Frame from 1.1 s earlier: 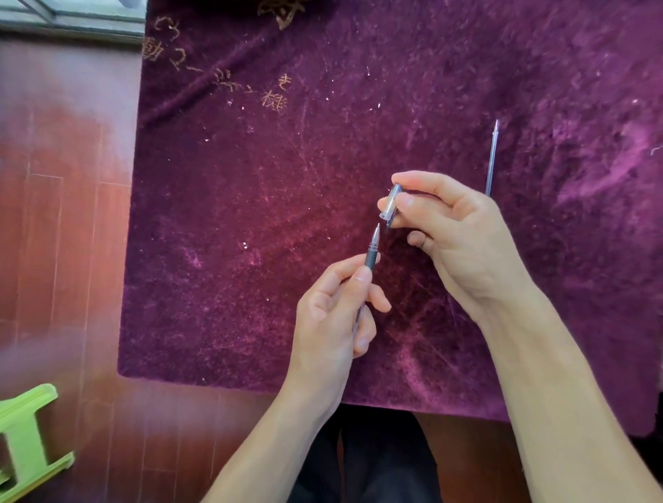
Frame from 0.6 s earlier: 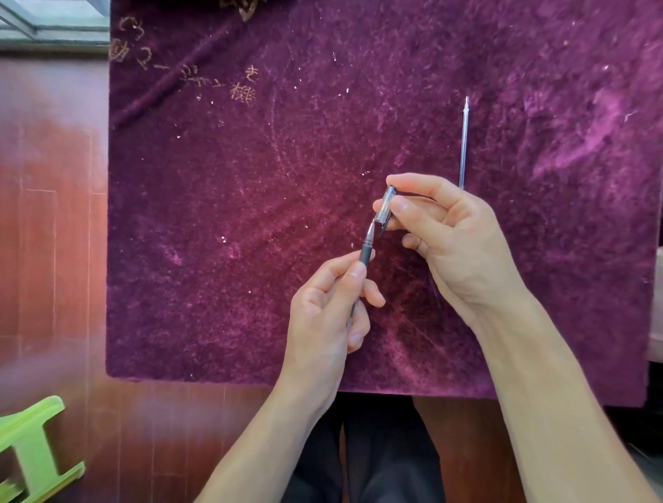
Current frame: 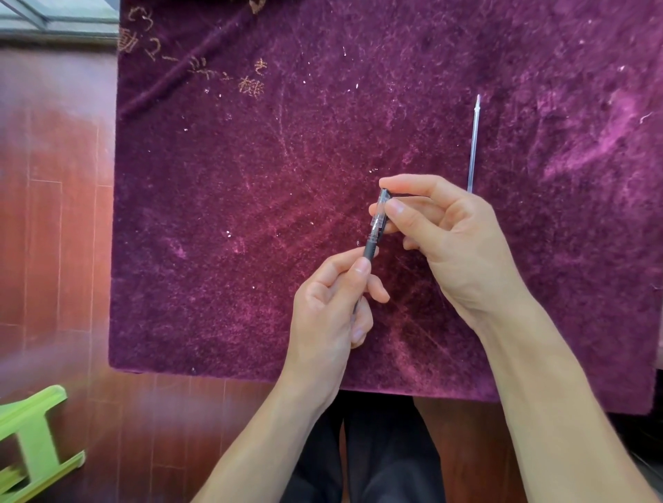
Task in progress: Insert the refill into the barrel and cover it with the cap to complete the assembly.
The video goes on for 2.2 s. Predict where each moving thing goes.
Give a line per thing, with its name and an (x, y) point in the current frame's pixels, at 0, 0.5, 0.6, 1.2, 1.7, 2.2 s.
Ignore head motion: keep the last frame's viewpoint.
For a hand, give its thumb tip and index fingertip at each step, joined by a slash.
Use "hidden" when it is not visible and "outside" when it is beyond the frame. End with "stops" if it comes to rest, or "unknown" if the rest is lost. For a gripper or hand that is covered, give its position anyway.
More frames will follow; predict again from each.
pen barrel with black grip: (369, 254) (367, 246) (368, 245) (367, 249) (373, 236) (363, 167)
clear pen cap: (380, 209) (374, 216) (373, 215) (373, 219) (376, 196) (366, 123)
left hand: (359, 265)/(375, 253) (359, 256)/(368, 251) (360, 256)/(368, 253) (361, 260)/(370, 257) (379, 239)/(379, 235) (371, 160)/(361, 155)
right hand: (390, 204)/(384, 184) (381, 216)/(375, 197) (381, 216)/(377, 198) (381, 219)/(377, 202) (382, 192)/(385, 178) (435, 268)/(428, 260)

